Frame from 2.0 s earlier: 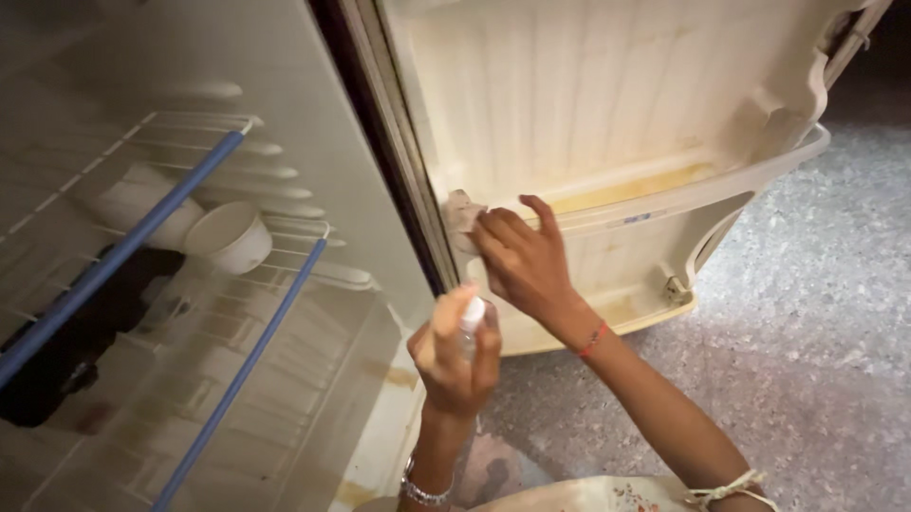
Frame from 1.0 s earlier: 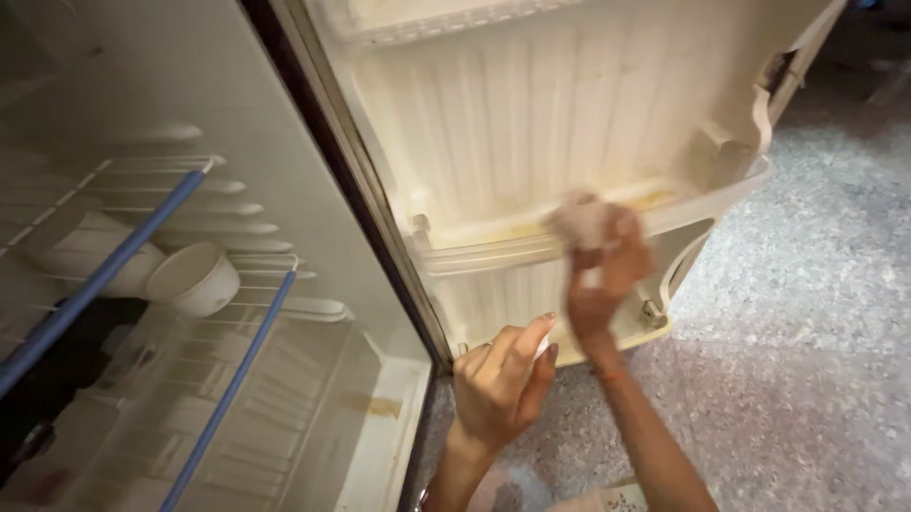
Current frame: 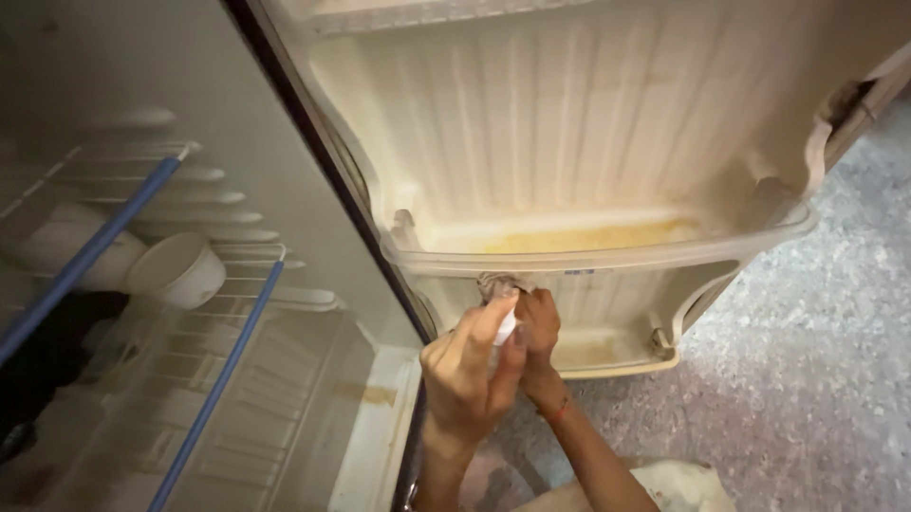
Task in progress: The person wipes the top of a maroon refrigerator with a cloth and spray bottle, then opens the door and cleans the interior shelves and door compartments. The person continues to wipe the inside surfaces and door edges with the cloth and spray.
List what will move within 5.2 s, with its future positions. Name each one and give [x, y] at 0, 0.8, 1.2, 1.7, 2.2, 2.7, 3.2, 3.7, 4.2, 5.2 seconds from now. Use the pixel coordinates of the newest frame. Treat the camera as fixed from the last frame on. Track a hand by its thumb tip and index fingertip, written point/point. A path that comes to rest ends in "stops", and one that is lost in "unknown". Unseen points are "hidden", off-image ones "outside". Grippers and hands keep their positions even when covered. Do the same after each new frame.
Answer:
small grey-beige cloth: [501, 286] [569, 275] [529, 276] [606, 221] [612, 211] [518, 227] [779, 188] [710, 179] [509, 246] [559, 220]
small clear spray bottle with white nozzle: [503, 336] [518, 352] [503, 380] [521, 416] [493, 412] [488, 413] [459, 292] [487, 298] [419, 328] [469, 273]
refrigerator door with cream shelves: [562, 199] [575, 192] [542, 186] [563, 174] [561, 194] [552, 191] [568, 187] [564, 221] [525, 255] [542, 239]
left hand: [516, 325]/[505, 295] [534, 339]/[523, 308] [519, 365]/[508, 342] [545, 402]/[528, 380] [519, 387]/[492, 365] [512, 393]/[490, 371] [472, 275]/[457, 241] [497, 285]/[480, 250] [427, 301]/[402, 269] [479, 261]/[455, 226]
right hand: [498, 307]/[504, 301] [529, 292]/[597, 266] [530, 286]/[533, 282] [616, 226]/[620, 226] [585, 240]/[598, 202] [527, 267]/[518, 230] [777, 191]/[770, 194] [720, 194]/[703, 189] [518, 273]/[506, 266] [554, 235]/[552, 235]

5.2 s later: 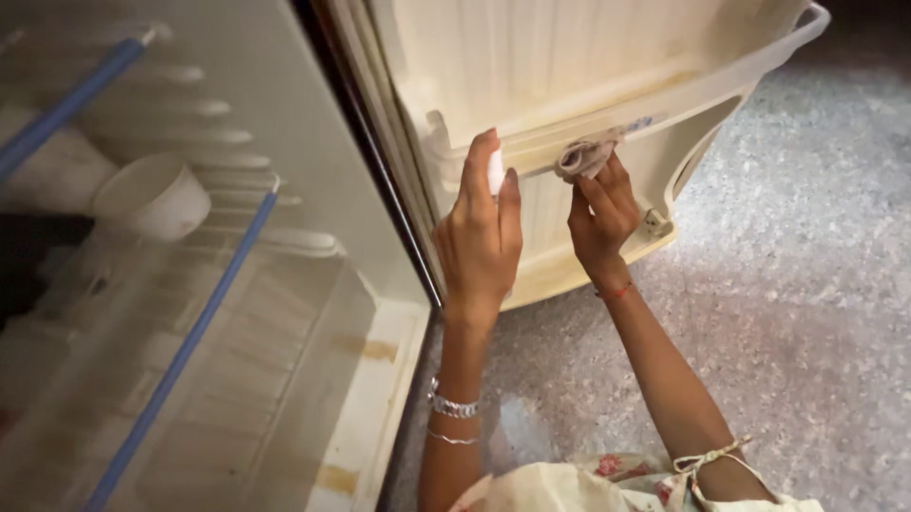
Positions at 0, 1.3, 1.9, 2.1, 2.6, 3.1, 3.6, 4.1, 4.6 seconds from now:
small grey-beige cloth: [587, 156] [617, 283] [581, 315] [587, 304] [641, 302] [527, 285] [525, 289] [523, 292] [520, 296]
small clear spray bottle with white nozzle: [497, 191] [514, 288] hidden hidden hidden [499, 298] [498, 297] [505, 294] [494, 302]
refrigerator door with cream shelves: [591, 114] [608, 139] [583, 168] [593, 158] [577, 165] [599, 167] [602, 170] [605, 171] [599, 176]
left hand: [508, 178]/[486, 138] [520, 289]/[515, 267] [515, 279]/[513, 258] [507, 285]/[502, 264] [506, 283]/[503, 265] [505, 275]/[496, 262] [504, 274]/[494, 263] [509, 273]/[499, 259] [498, 274]/[488, 265]
right hand: [579, 173]/[578, 171] [630, 287]/[606, 282] [599, 327]/[587, 313] [599, 320]/[589, 307] [648, 308]/[638, 311] [542, 292]/[533, 288] [617, 283]/[619, 278] [513, 300]/[515, 296] [530, 304]/[519, 291]

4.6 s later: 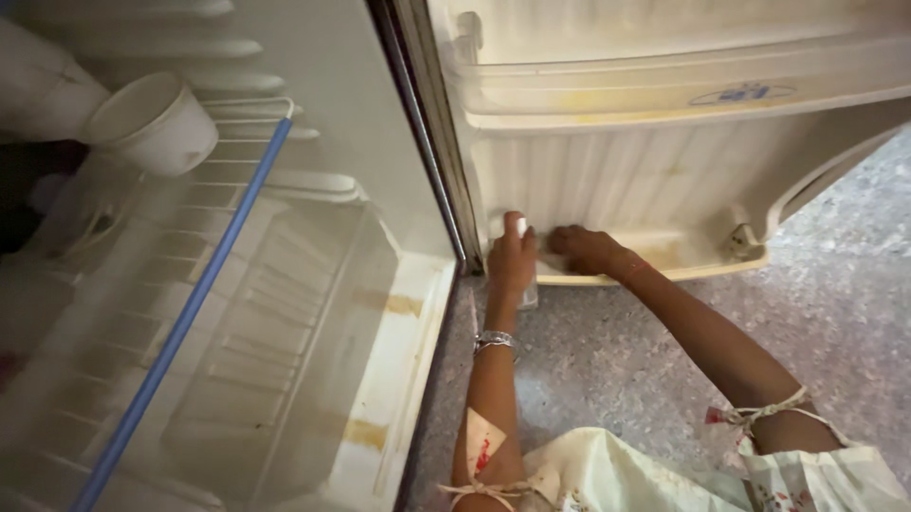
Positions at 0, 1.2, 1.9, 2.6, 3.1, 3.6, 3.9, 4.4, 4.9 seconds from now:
small grey-beige cloth: [552, 253] hidden [635, 266] [683, 248] [657, 253] [630, 257] [612, 257] [584, 257] [693, 229]
small clear spray bottle with white nozzle: [525, 259] [536, 243] hidden hidden hidden hidden hidden hidden hidden
refrigerator door with cream shelves: [662, 114] [654, 144] [621, 162] [620, 150] [625, 148] [615, 149] [622, 142] [626, 139] [626, 133]
left hand: [532, 228]/[521, 216] [545, 235]/[536, 217] [547, 253]/[556, 225] [558, 262]/[568, 236] [564, 263]/[570, 235] [566, 263]/[573, 235] [564, 265]/[575, 234] [564, 262]/[573, 237] [559, 260]/[564, 231]
right hand: [563, 262]/[551, 247] [678, 261]/[682, 256] [642, 272]/[633, 259] [685, 246]/[679, 238] [565, 273]/[560, 273] [622, 264]/[631, 248] [530, 292]/[541, 266] [559, 279]/[556, 256] [681, 252]/[682, 224]

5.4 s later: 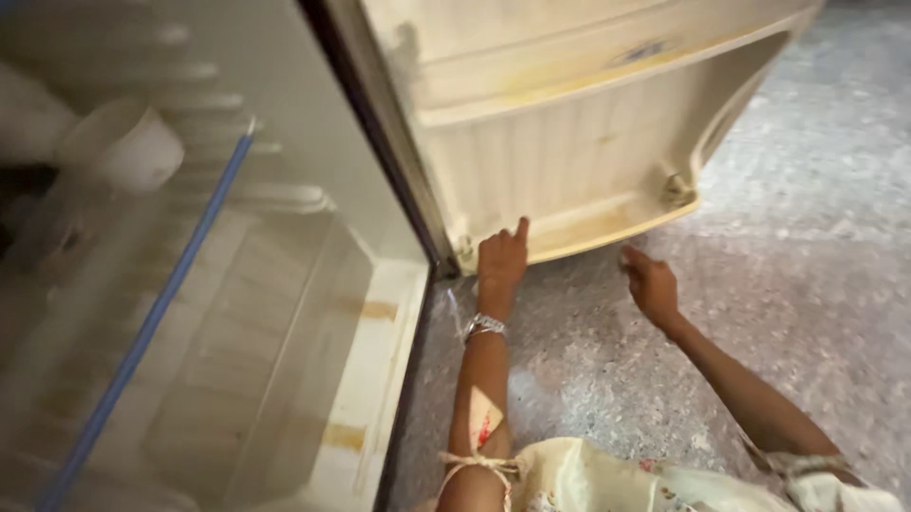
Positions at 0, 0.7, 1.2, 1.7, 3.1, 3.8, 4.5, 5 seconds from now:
small grey-beige cloth: [625, 262] [804, 77] [786, 122] hidden [507, 6] [322, 15] [325, 56] outside
small clear spray bottle with white nozzle: hidden hidden hidden [502, 240] [553, 16] [488, 32] [586, 73] [478, 60]
refrigerator door with cream shelves: [576, 100] [579, 74] [563, 44] [551, 45] [616, 36] stops
left hand: [517, 242]/[522, 218] [496, 249]/[499, 228] [497, 247]/[495, 228] [502, 244]/[499, 225] [552, 15]/outside [300, 11]/outside [314, 46]/[290, 34] outside
right hand: [634, 262]/[632, 243] [834, 61]/[905, 8] [806, 127]/[838, 82] unknown

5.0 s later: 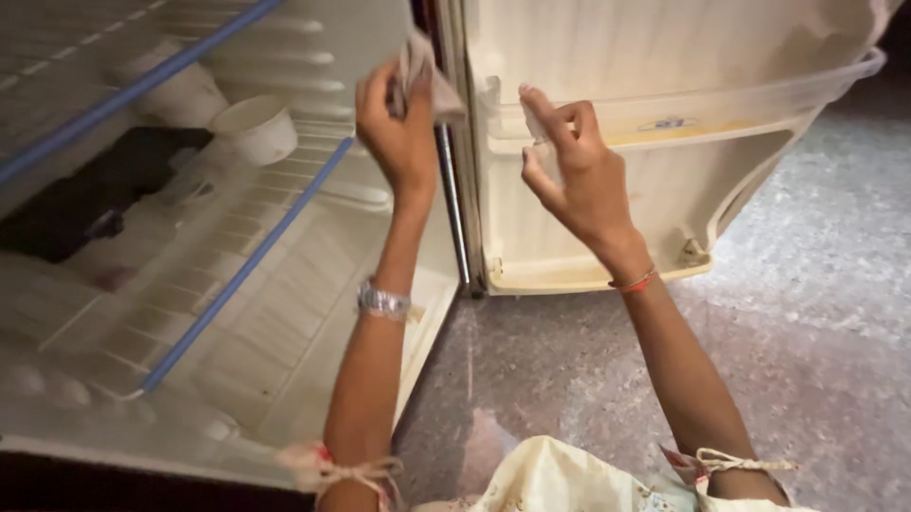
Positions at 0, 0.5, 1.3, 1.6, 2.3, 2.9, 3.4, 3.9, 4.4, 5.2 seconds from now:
small grey-beige cloth: [423, 78] [451, 11] [444, 112] [461, 181] [450, 216] [461, 240] [444, 161] [481, 269] [463, 174] [495, 186]
small clear spray bottle with white nozzle: [539, 137] [555, 141] [531, 173] [525, 197] [486, 195] [510, 205] [574, 157] [547, 193] [519, 231] [518, 220]
left hand: [426, 77]/[401, 64] outside [448, 124]/[439, 109] [467, 189]/[460, 183] [456, 220]/[450, 214] [462, 237]/[459, 224] [449, 167]/[440, 151] [478, 267]/[475, 261] [458, 172]/[450, 161] [499, 199]/[491, 197]
right hand: [532, 156]/[531, 94] [519, 152]/[559, 89] [535, 192]/[508, 150] [533, 217]/[501, 179] [501, 208]/[466, 184] [515, 220]/[485, 191] [553, 149]/[557, 110] [545, 210]/[522, 165] [508, 235]/[486, 217] [517, 235]/[484, 206]

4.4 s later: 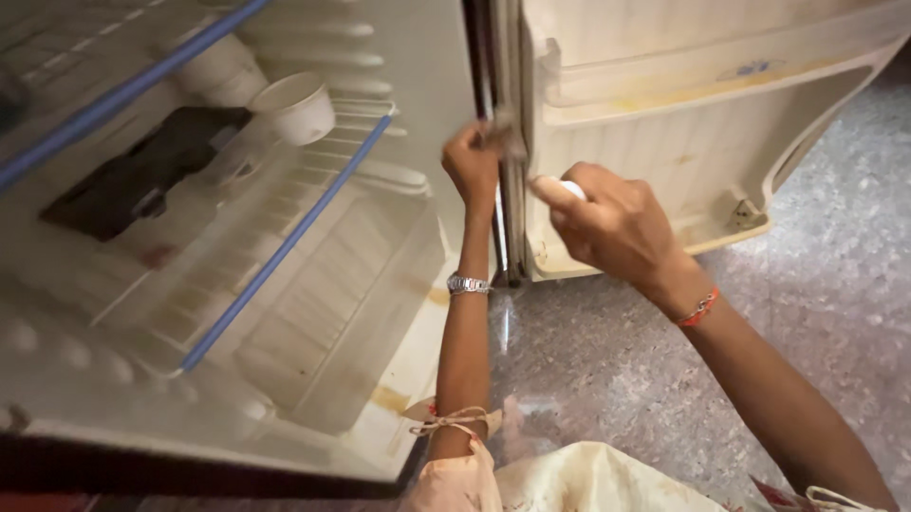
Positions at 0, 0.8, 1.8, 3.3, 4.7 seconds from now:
small grey-beige cloth: [501, 135] [535, 150] [534, 235] [530, 220] [515, 272]
left hand: [496, 133]/[488, 121] [538, 165]/[530, 162] [533, 247]/[538, 229] [539, 224]/[536, 216] [523, 273]/[515, 267]

